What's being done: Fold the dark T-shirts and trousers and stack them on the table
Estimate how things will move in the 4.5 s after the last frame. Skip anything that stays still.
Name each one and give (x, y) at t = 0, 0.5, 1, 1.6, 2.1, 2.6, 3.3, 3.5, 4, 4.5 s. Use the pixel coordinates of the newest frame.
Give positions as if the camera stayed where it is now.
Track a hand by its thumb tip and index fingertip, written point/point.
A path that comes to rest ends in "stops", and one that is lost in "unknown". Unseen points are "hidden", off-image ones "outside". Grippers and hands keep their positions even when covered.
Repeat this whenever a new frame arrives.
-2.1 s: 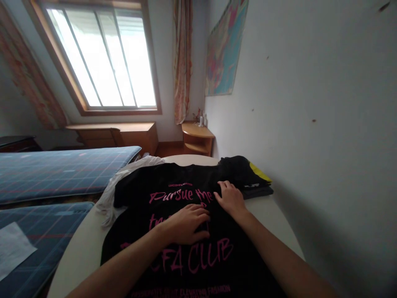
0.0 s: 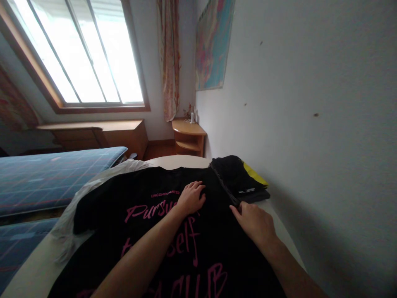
left hand: (204, 195)/(206, 186) (193, 182)/(194, 178) (145, 171)/(148, 168) (158, 175)/(159, 175) (199, 187)/(199, 181) (217, 188)/(208, 170) (207, 184)/(210, 179) (200, 179)/(205, 176) (187, 174)/(188, 169) (180, 186)/(181, 177)
right hand: (234, 206)/(241, 214) (227, 205)/(230, 207) (226, 201)/(229, 202) (231, 206)/(234, 208) (224, 209)/(220, 201) (217, 222)/(207, 214) (217, 243)/(200, 234) (227, 247)/(213, 232) (210, 258)/(196, 220) (192, 240)/(184, 235)

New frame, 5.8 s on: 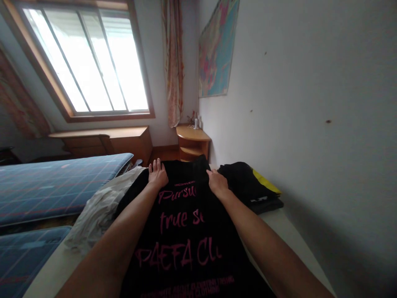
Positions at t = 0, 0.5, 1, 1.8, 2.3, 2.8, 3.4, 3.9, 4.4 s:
black T-shirt with pink lettering: (183, 232) (181, 236) (181, 240) (178, 251) (178, 263) (179, 262) (178, 263) (185, 263) (178, 269)
left hand: (164, 176)/(162, 164) (160, 194)/(159, 181) (137, 195)/(138, 184) (138, 222)/(136, 211) (122, 228)/(127, 213) (118, 231)/(127, 215) outside outside outside
right hand: (212, 176)/(206, 172) (211, 198)/(210, 191) (223, 213)/(217, 205) (206, 281)/(203, 268) outside outside outside outside/(279, 275) outside

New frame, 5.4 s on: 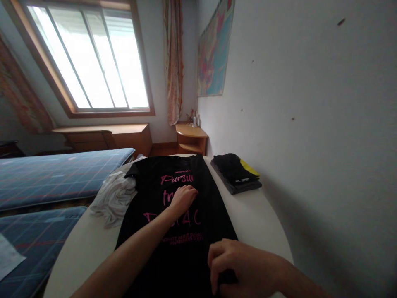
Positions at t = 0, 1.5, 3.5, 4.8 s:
left hand: (195, 194)/(198, 195) (202, 205)/(201, 192) unknown
right hand: outside (211, 215)/(203, 206) (211, 177)/(208, 172) (194, 180)/(200, 174)

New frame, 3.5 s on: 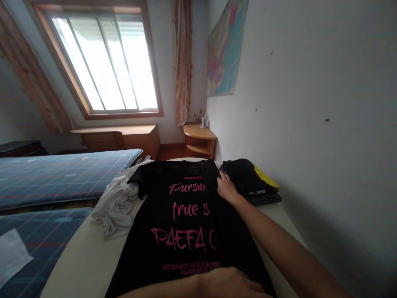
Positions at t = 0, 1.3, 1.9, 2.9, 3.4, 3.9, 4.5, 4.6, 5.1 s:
right hand: (220, 185)/(216, 179) (201, 189)/(207, 182) (193, 193)/(195, 183) unknown

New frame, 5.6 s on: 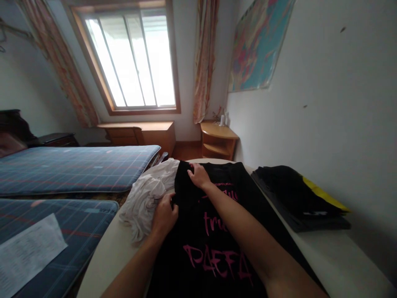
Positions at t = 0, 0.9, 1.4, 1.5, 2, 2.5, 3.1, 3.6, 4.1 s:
black T-shirt with pink lettering: (217, 240) (217, 236) (219, 237) (219, 238) (220, 239) (220, 241) (224, 248) (227, 255) (222, 246)
left hand: (174, 204)/(177, 194) (168, 202)/(173, 200) (168, 202)/(171, 203) (168, 203)/(171, 202) (170, 205)/(172, 203) (171, 201)/(177, 198) stops
right hand: (189, 170)/(189, 164) (184, 163)/(178, 158) (194, 178)/(196, 175) (197, 177)/(197, 173) (193, 180)/(191, 173) (181, 208)/(180, 191) outside outside/(208, 296) unknown

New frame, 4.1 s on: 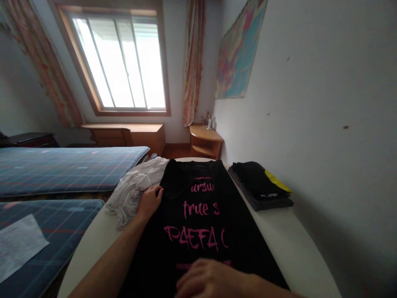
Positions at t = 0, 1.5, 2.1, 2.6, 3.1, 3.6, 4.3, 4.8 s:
black T-shirt with pink lettering: (198, 227) (197, 222) (197, 221) (196, 221) (196, 221) (196, 219) (203, 220) (207, 220)
left hand: (161, 189)/(163, 189) (160, 191)/(164, 186) (160, 191)/(163, 186) (160, 191)/(164, 186) (160, 192)/(164, 186) (167, 190)/(173, 187) (186, 203)/(192, 197) (193, 217)/(198, 212)

